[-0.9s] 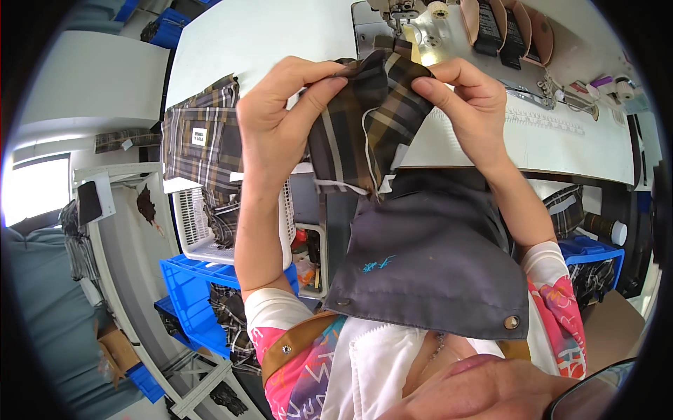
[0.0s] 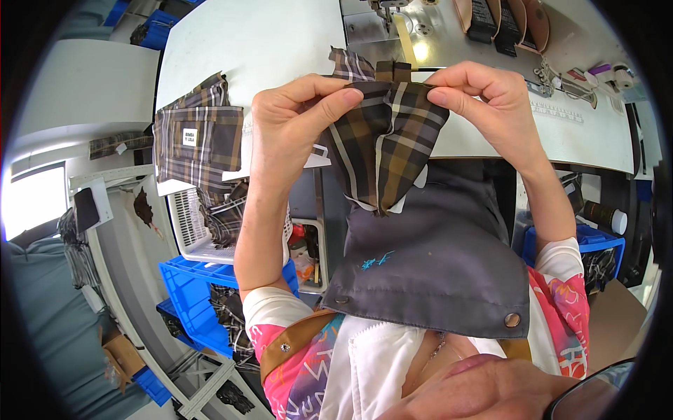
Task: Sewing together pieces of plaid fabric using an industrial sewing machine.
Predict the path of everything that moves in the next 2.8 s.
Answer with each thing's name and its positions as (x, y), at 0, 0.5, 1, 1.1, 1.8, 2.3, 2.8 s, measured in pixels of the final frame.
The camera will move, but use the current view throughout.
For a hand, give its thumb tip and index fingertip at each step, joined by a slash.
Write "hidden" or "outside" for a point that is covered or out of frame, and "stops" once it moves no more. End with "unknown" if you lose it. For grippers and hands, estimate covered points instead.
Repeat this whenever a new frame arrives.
brown plaid fabric piece with white piping: (385, 136) (390, 138) (258, 132) (226, 112) (330, 82) (329, 71) (332, 70)
left hand: (352, 94)/(353, 87) (364, 95)/(363, 89) (226, 87)/(236, 83) (216, 61)/(222, 60) (380, 35)/(377, 24) (379, 28)/(374, 8) (380, 23)/(374, 4)
right hand: (435, 95)/(430, 90) (441, 94)/(441, 94) (308, 114)/(310, 99) (291, 120)/(288, 109) (409, 86)/(406, 79) (401, 71)/(399, 66) (405, 73)/(402, 68)

